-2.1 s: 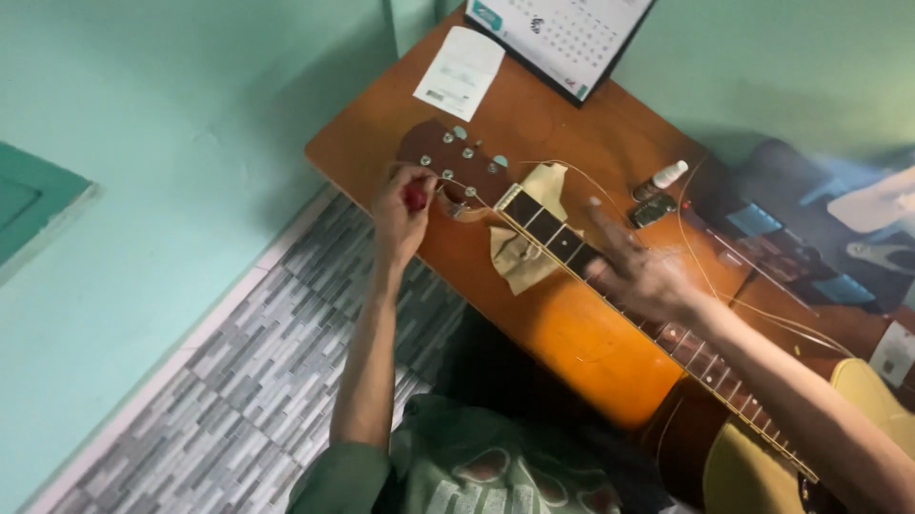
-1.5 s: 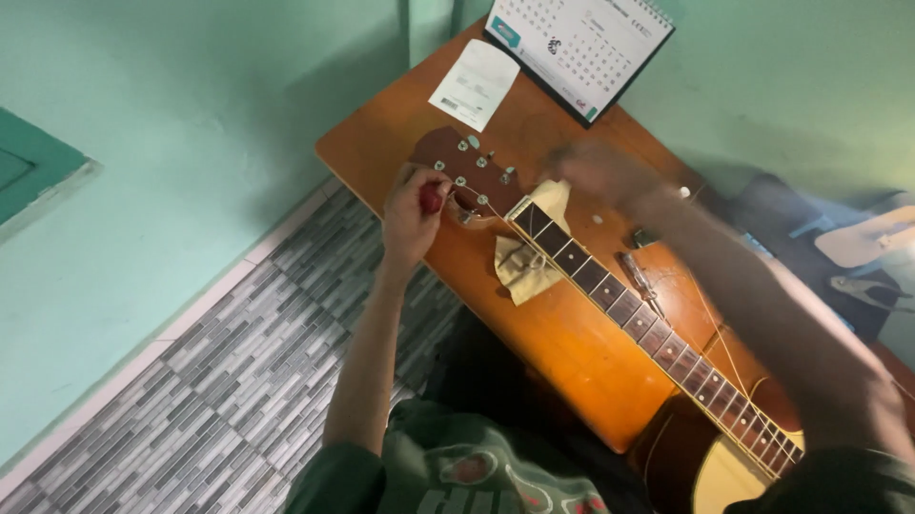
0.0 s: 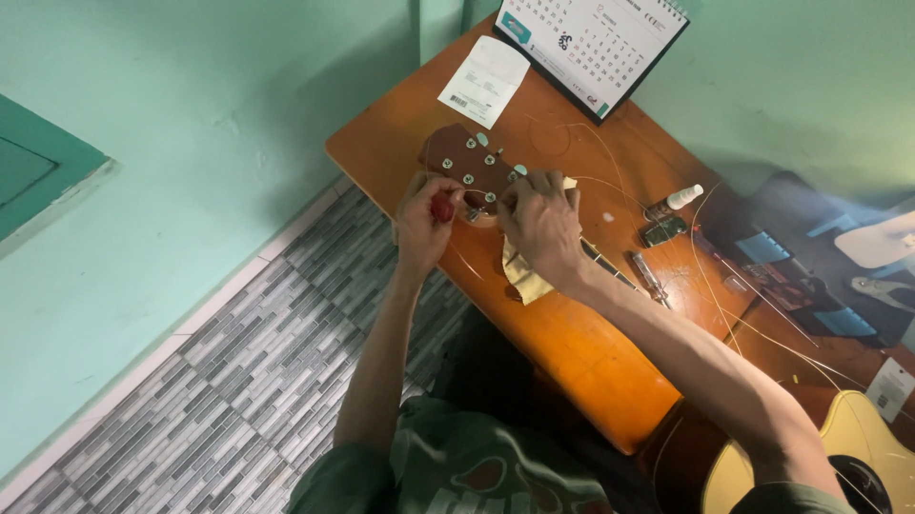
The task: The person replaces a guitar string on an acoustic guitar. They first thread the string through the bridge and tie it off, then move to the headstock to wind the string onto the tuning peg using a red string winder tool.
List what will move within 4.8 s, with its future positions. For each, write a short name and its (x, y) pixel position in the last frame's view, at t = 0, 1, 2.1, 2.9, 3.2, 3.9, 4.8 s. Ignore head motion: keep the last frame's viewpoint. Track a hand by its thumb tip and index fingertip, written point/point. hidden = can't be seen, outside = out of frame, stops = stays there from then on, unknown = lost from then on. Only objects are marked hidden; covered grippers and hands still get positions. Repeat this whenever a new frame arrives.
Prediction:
red string winder: (442, 207) (430, 207) (450, 216) (460, 239) (452, 247) (385, 187) (418, 51)
acoustic guitar: (686, 348) (685, 339) (686, 341) (677, 345) (674, 352) (679, 349) (715, 368)
bronze guitar string: (483, 194) (477, 193) (488, 202) (502, 212) (493, 225) (496, 219) (500, 217)
left hand: (459, 190)/(460, 187) (451, 193)/(452, 190) (470, 200)/(465, 197) (472, 233)/(461, 204) (471, 250)/(466, 221) (408, 183)/(392, 173) (423, 48)/(413, 65)
right hand: (503, 212)/(510, 207) (497, 221)/(514, 207) (513, 222)/(521, 224) (528, 232)/(524, 224) (520, 245)/(517, 235) (523, 236)/(515, 225) (537, 225)/(515, 217)

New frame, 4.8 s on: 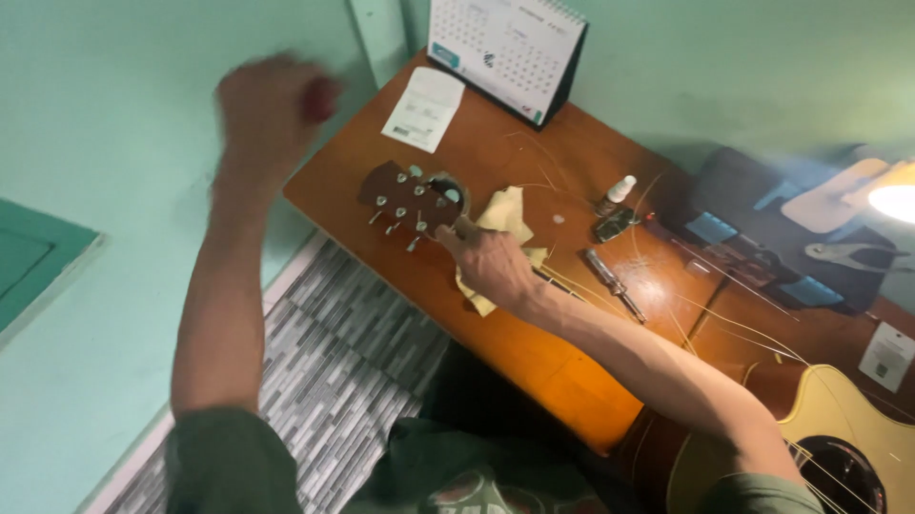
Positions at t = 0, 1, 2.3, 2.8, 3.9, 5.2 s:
red string winder: (319, 99) (566, 182) (378, 269) (411, 259) (379, 296) (375, 304)
acoustic guitar: (655, 357) (657, 356) (594, 344) (602, 342) (589, 365) (584, 376)
bronze guitar string: (432, 236) hidden (426, 234) (429, 237) (410, 283) (407, 283)
left hand: (324, 94)/(316, 112) (572, 211)/(551, 206) (384, 272)/(381, 261) (418, 262)/(415, 245) (372, 310)/(365, 300) (372, 314)/(379, 313)
right hand: (470, 239)/(447, 234) (461, 257)/(470, 270) (437, 247)/(444, 243) (441, 251)/(448, 248) (444, 294)/(431, 283) (440, 290)/(416, 280)

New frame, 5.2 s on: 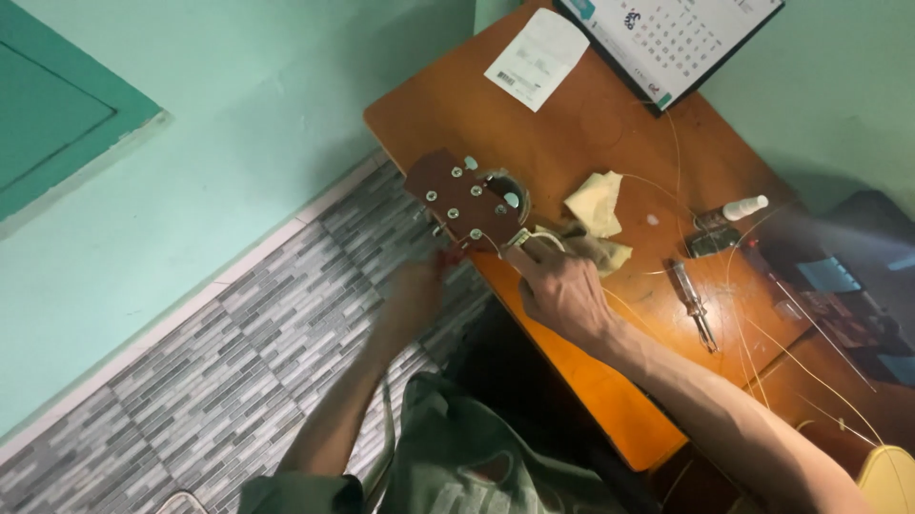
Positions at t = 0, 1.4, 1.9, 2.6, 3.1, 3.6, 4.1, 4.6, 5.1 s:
red string winder: (448, 258) (450, 250) (453, 248) (452, 253) (453, 245) (415, 219) (454, 268) (459, 263) (452, 240)
left hand: (443, 268)/(447, 268) (443, 262)/(454, 276) (444, 257)/(447, 275) (446, 257)/(457, 279) (441, 258)/(445, 254) (422, 251)/(426, 251) (447, 279)/(453, 257) (459, 288)/(465, 259) (444, 274)/(441, 245)
right hand: (528, 264)/(505, 247) (527, 275)/(511, 247) (528, 270)/(501, 243) (527, 267)/(508, 248) (529, 268)/(504, 242) (532, 269)/(503, 244) (521, 268)/(527, 268) (528, 267)/(515, 253) (531, 267)/(504, 245)

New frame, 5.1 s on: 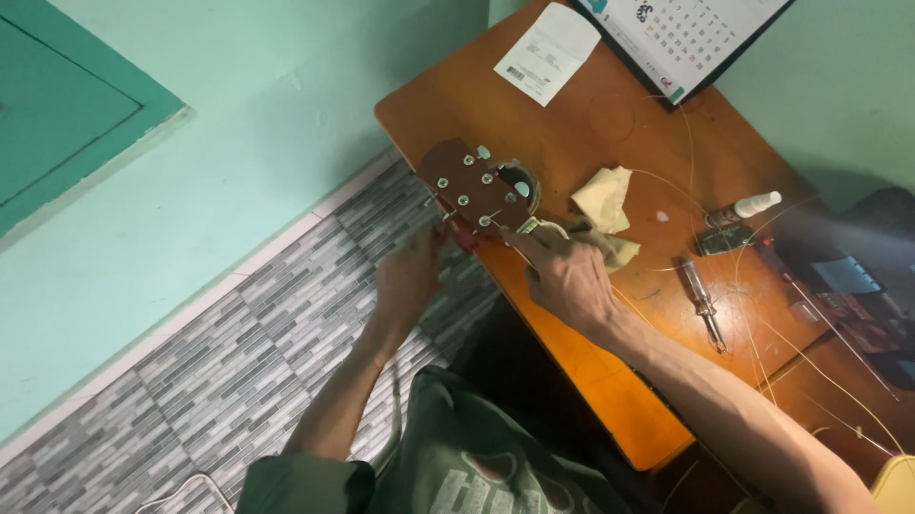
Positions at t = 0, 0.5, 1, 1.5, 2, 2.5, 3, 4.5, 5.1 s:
red string winder: (457, 236) (460, 240) (463, 244) (465, 249) (466, 250) (470, 251) (464, 249) (465, 232) (463, 242)
left hand: (449, 268)/(447, 241) (446, 254)/(441, 247) (452, 250)/(450, 258) (468, 262)/(467, 275) (468, 265)/(466, 269) (477, 268)/(475, 278) (466, 260)/(472, 255) (461, 241)/(463, 242) (466, 257)/(464, 256)
right hand: (534, 263)/(507, 240) (533, 261)/(507, 236) (532, 261)/(509, 237) (536, 257)/(510, 236) (536, 259)/(508, 234) (533, 254)/(508, 234) (533, 256)/(509, 234) (530, 265)/(527, 253) (541, 264)/(517, 244)

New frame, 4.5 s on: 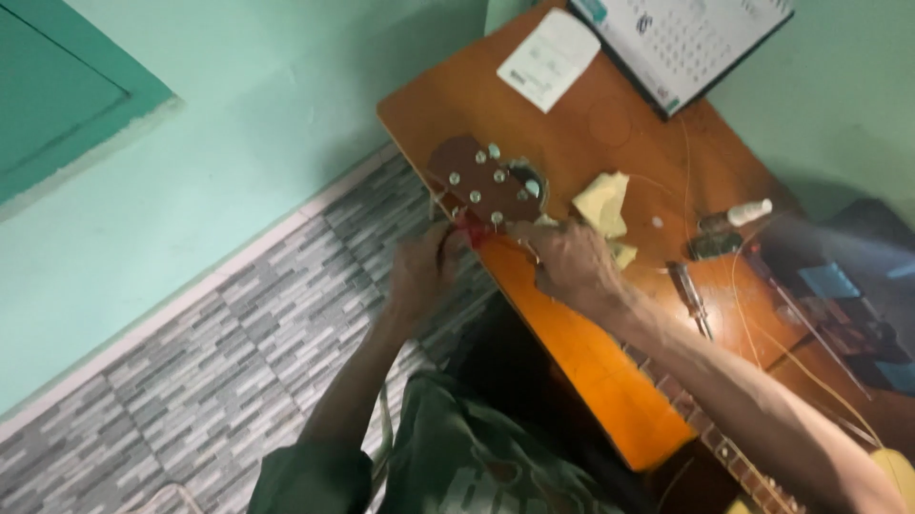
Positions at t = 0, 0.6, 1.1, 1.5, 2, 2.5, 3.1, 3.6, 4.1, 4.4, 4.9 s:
acoustic guitar: (681, 403) (673, 401) (669, 395) (669, 395) (668, 393) (686, 385) (692, 383) (683, 384) (680, 391) (683, 400) (688, 402)
left hand: (466, 240)/(466, 242) (467, 256)/(465, 256) (456, 236)/(457, 243) (469, 245)/(464, 232) (476, 247)/(466, 252) (464, 245)/(466, 230) (479, 262)/(484, 256) (453, 239)/(451, 242) (483, 258)/(482, 250) (455, 247)/(451, 255) (456, 245)/(451, 248)
right hand: (531, 264)/(529, 253) (542, 264)/(517, 245) (529, 257)/(521, 248) (532, 255)/(517, 245) (520, 248)/(524, 252) (596, 346)/(584, 301) (623, 340)/(595, 316) (629, 350)/(619, 321) (615, 346)/(616, 277) (614, 347)/(609, 289) (611, 346)/(603, 285)

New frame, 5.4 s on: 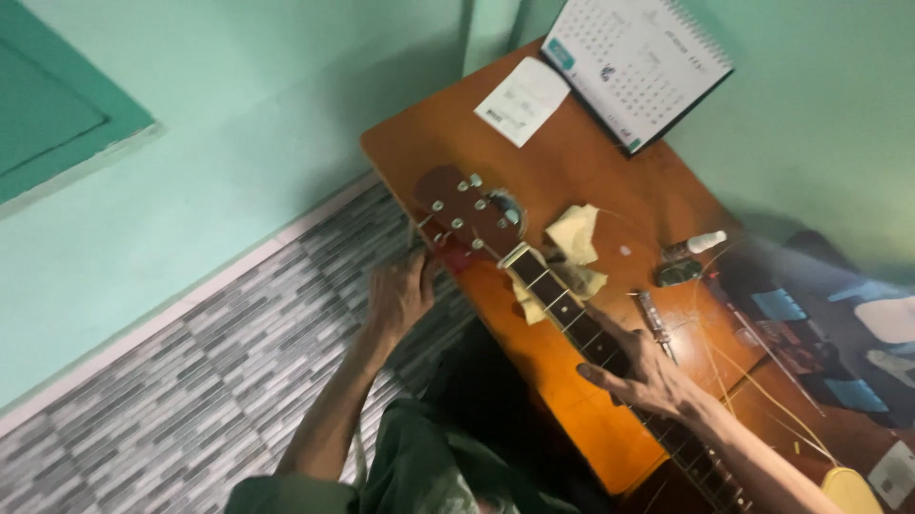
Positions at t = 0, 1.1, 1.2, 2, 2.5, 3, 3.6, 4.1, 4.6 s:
red string winder: (449, 256) (453, 256) (453, 256) hidden hidden hidden (487, 246) (433, 249) (619, 323)
acoustic guitar: (658, 421) (686, 454) (685, 457) (702, 461) (692, 452) (667, 438) (678, 432) (715, 456) (715, 456)
right hand: (586, 374)/(578, 311) (590, 365)/(586, 325) (592, 362)/(591, 320) (586, 357)/(590, 297) (574, 348)/(580, 287) (564, 342)/(576, 286) (598, 359)/(599, 298) (629, 377)/(653, 329) outside

